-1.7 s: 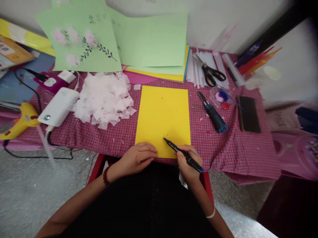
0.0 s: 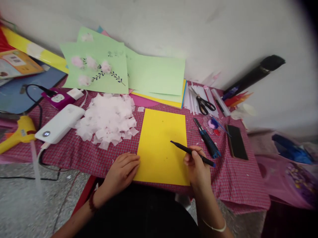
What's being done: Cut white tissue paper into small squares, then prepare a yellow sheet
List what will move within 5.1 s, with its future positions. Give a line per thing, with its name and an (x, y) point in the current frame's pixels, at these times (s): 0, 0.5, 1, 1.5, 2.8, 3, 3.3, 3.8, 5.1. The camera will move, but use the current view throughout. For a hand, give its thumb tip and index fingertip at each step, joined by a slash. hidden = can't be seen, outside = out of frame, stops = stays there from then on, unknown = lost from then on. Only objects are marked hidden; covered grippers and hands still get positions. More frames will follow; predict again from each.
black marker pen: (193, 153) (203, 148) (247, 139) (226, 110) (222, 115) stops
right hand: (193, 151)/(191, 149) (218, 155)/(206, 148) (250, 151)/(249, 143) (229, 118)/(231, 115) (200, 160)/(195, 157) (196, 159)/(193, 156) (193, 160)/(190, 159) (191, 162)/(188, 160) unknown

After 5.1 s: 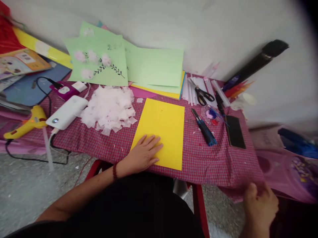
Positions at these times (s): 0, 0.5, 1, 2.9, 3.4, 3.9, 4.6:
yellow hot glue gun: (32, 122) (32, 122) (32, 122) hidden hidden hidden (206, 153)
long translucent glue stick: (48, 149) (48, 149) (48, 149) hidden hidden hidden (246, 197)

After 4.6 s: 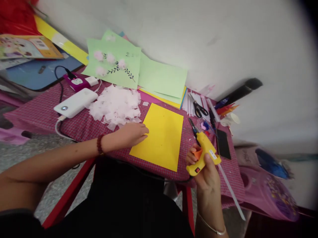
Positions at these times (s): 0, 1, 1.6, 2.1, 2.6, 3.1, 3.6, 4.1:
yellow hot glue gun: (205, 152) (175, 121) (173, 122) (173, 121) (181, 120) (172, 122) (169, 124) (176, 132)
long translucent glue stick: (232, 192) (213, 153) (212, 154) (207, 156) (210, 169) (184, 163) (177, 157) (182, 152)
left hand: (148, 138)/(147, 139) (155, 141)/(152, 143) (153, 138)/(151, 139) (153, 137)/(150, 139) (177, 142)/(182, 139) (168, 135)/(159, 136) (164, 138)/(157, 139) (169, 143)/(161, 144)
right hand: (205, 152)/(197, 146) (172, 124)/(173, 129) (169, 126)/(172, 128) (169, 125)/(169, 128) (174, 124)/(172, 121) (196, 158)/(177, 158) (181, 159)/(176, 165) (185, 152)/(180, 160)

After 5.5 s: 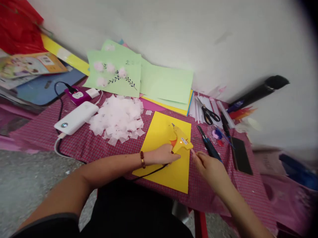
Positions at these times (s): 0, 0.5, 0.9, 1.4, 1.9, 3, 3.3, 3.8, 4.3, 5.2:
long translucent glue stick: (195, 155) (208, 178) (206, 176) (215, 172) (227, 179) (220, 172) (224, 166) (225, 167) (220, 172) (218, 172)
right hand: (192, 155)/(195, 163) (188, 146)/(192, 156) (187, 145)/(191, 155) (196, 147)/(191, 153) (175, 143)/(175, 139) (174, 138)/(176, 141) (177, 137)/(176, 144) stops

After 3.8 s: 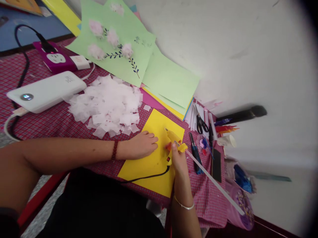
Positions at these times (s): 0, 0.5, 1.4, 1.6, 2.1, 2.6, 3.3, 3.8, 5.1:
yellow hot glue gun: (175, 141) (174, 141) (175, 141) (174, 143) (177, 143) (174, 144) (163, 145) stops
long translucent glue stick: (214, 181) (207, 184) (206, 184) (213, 184) (206, 187) (197, 191) (162, 188) (165, 184) (163, 180)
left hand: (154, 149)/(152, 148) (154, 149)/(152, 148) (154, 149)/(152, 148) (154, 148)/(152, 148) (167, 157)/(165, 162) (165, 158)/(167, 157) (153, 153)/(148, 148) (157, 153)/(146, 149) (156, 152)/(147, 147)
right hand: (172, 143)/(168, 148) (172, 143)/(168, 149) (172, 143)/(169, 149) (171, 144)/(168, 147) (182, 145)/(168, 143) (173, 143)/(165, 142) (164, 171)/(157, 182) (166, 167)/(162, 180) (165, 163)/(162, 178)

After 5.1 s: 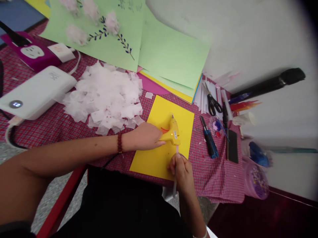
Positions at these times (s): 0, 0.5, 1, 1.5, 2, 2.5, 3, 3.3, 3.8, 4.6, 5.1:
yellow hot glue gun: (172, 132) (172, 132) (174, 135) (172, 133) (172, 134) (173, 134) (172, 133) (172, 134) (172, 134) (175, 128) (195, 133)
long translucent glue stick: (176, 170) (177, 170) (176, 175) (175, 172) (174, 171) (176, 169) (175, 170) (175, 170) (174, 169) (185, 165) (226, 162)
right hand: (177, 153)/(175, 168) (179, 152)/(175, 167) (177, 158)/(172, 172) (176, 154)/(172, 168) (176, 152)/(172, 166) (177, 159)/(170, 165) (177, 155)/(172, 166) (177, 153)/(172, 164) (176, 152)/(171, 162) (173, 152)/(170, 144) (196, 136)/(189, 136)

